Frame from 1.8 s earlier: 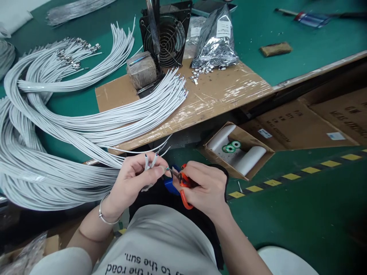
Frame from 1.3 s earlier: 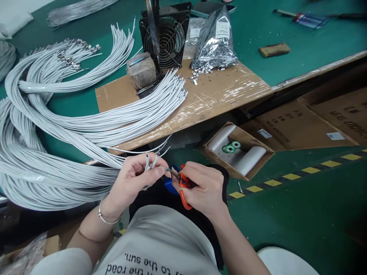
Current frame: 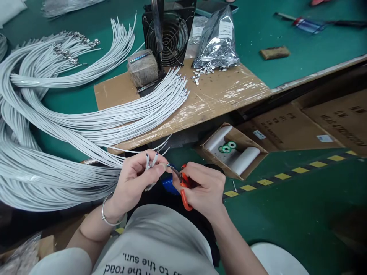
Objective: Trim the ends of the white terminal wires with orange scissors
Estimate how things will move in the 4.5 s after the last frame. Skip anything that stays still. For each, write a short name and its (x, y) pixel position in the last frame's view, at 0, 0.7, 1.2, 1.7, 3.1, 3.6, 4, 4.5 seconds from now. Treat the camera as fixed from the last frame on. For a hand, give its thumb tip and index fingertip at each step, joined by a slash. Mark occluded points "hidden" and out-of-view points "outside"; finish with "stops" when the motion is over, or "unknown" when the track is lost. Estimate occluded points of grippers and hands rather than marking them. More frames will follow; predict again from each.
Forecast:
orange-handled scissors: (183, 181) (184, 180) (205, 175) (184, 181) (242, 167) (241, 167) (201, 162) (199, 166)
small bunch of white wires: (151, 162) (152, 164) (146, 165) (152, 164) (137, 173) (157, 156) (163, 162) (164, 166)
left hand: (167, 162)/(167, 171) (169, 165)/(167, 176) (168, 165)/(168, 171) (167, 160)/(168, 167) (163, 159)/(166, 164) (170, 159)/(176, 161) (172, 167)/(174, 175) (174, 167)/(171, 175)
right hand: (179, 172)/(191, 191) (182, 169)/(193, 190) (201, 156)/(201, 182) (177, 175)/(193, 189) (218, 150)/(221, 174) (218, 154)/(220, 169) (178, 156)/(177, 154) (170, 167)/(175, 171)

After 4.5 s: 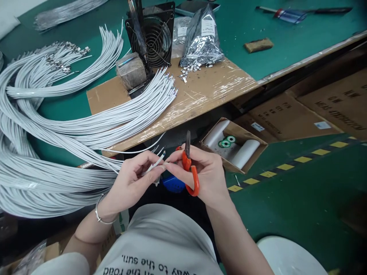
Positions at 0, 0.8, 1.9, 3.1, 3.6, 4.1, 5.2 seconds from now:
orange-handled scissors: (188, 162) (187, 170) (202, 163) (189, 167) (197, 166) (236, 161) (182, 179)
small bunch of white wires: (155, 164) (153, 164) (154, 161) (159, 167) (161, 171) (153, 166) (154, 166)
left hand: (164, 164)/(163, 172) (166, 166)/(160, 172) (163, 162)/(165, 169) (168, 168)/(174, 172) (174, 169)/(172, 174) (166, 160)/(164, 163) (160, 161)/(165, 165)
right hand: (160, 164)/(166, 168) (166, 163)/(166, 165) (178, 155)/(178, 170) (164, 160)/(170, 165) (172, 157)/(184, 169) (209, 150)/(215, 168) (178, 172)/(195, 189)

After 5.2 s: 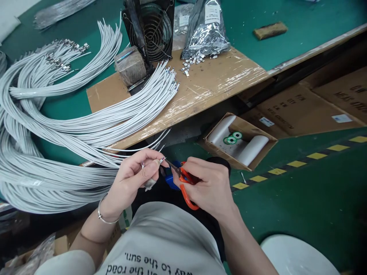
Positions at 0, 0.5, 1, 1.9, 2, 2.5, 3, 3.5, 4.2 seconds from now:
orange-handled scissors: (184, 178) (185, 177) (182, 177) (184, 181) (183, 181) (185, 183) (195, 177) (211, 170) (190, 184)
left hand: (160, 160)/(166, 163) (161, 162)/(168, 166) (164, 164)/(170, 166) (164, 165)/(164, 171) (164, 166)/(164, 172) (166, 167)/(166, 172) (164, 165)/(169, 171) (169, 166)/(163, 171) (168, 164)/(171, 170)
right hand: (179, 170)/(197, 188) (180, 169)/(197, 186) (176, 166)/(185, 186) (172, 175)/(190, 187) (172, 176)/(191, 188) (177, 176)/(198, 190) (183, 163)/(205, 187) (187, 159)/(185, 166) (181, 176)/(200, 194)

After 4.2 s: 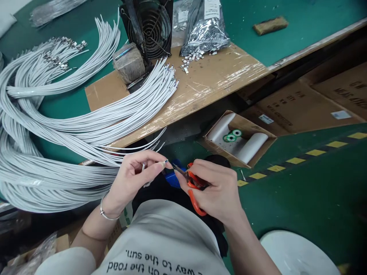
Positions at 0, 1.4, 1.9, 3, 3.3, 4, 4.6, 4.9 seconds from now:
orange-handled scissors: (190, 181) (189, 184) (219, 163) (181, 178) (181, 177) (180, 178) (175, 178) (191, 178)
left hand: (168, 162)/(171, 167) (171, 167)/(174, 170) (174, 168)/(170, 166) (159, 157)/(164, 164) (159, 157)/(164, 166) (159, 156)/(164, 168) (159, 156)/(163, 168) (161, 153)/(168, 160)
right hand: (181, 174)/(200, 191) (193, 159)/(200, 184) (202, 151)/(207, 174) (179, 168)/(193, 189) (180, 168)/(194, 189) (177, 168)/(193, 187) (173, 164)/(182, 187) (184, 161)/(194, 184)

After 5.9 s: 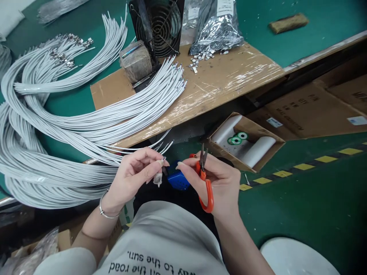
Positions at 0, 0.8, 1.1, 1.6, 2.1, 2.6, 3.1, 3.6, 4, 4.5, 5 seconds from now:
orange-handled scissors: (202, 173) (190, 183) (190, 182) (192, 181) (195, 181) (213, 177) (231, 175) (231, 175) (232, 172) (209, 159) (206, 166)
small bunch of white wires: (157, 163) (161, 167) (161, 167) (161, 166) (159, 165) (153, 153) (111, 131) hidden hidden hidden hidden
small bunch of white wires: hidden hidden hidden hidden hidden hidden hidden (159, 153) (173, 152) (166, 158) (165, 157)
left hand: (165, 160)/(166, 164) (172, 167)/(172, 171) (171, 167)/(172, 172) (171, 165)/(173, 169) (169, 164)/(169, 166) (159, 159)/(166, 144) (121, 134)/(125, 128) (143, 160)/(144, 159) (180, 159)/(173, 165) (173, 165)/(165, 171) (172, 161)/(167, 168)
right hand: (178, 163)/(181, 172) (182, 177)/(203, 192) (180, 175)/(203, 193) (181, 170)/(206, 190) (180, 169)/(208, 187) (190, 163)/(217, 185) (209, 161)/(222, 182) (211, 161)/(220, 182) (202, 160)/(201, 170) (176, 157)/(178, 158) (175, 159)/(179, 168)

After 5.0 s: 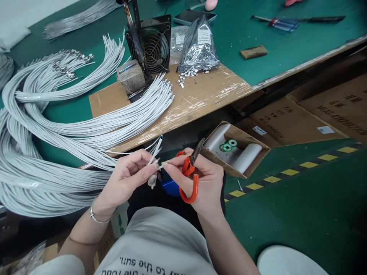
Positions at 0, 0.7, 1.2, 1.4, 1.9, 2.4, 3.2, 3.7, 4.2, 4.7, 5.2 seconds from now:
orange-handled scissors: (189, 168) (191, 171) (221, 159) (234, 163) (185, 172) (188, 172) (214, 169) (177, 185) (178, 186) (188, 183) (179, 184)
small bunch of white wires: (154, 160) (153, 163) (149, 158) (148, 157) (151, 160) (153, 164) (146, 165) (151, 169) (151, 170) (151, 168) (146, 166)
left hand: (160, 164)/(157, 170) (159, 165)/(155, 173) (156, 160)/(153, 170) (156, 159)/(157, 164) (165, 170)/(157, 172) (164, 169)/(161, 175) (157, 168)/(162, 174) (162, 170)/(163, 176) (161, 170)/(162, 176) (162, 170)/(164, 176) (158, 169)/(161, 175)
right hand: (163, 162)/(166, 170) (160, 165)/(164, 172) (197, 145)/(205, 169) (207, 147)/(211, 168) (165, 166)/(163, 162) (168, 162)/(162, 168) (195, 153)/(201, 176) (161, 181)/(184, 194) (169, 181)/(189, 195) (174, 169)/(194, 190) (165, 179)/(182, 188)

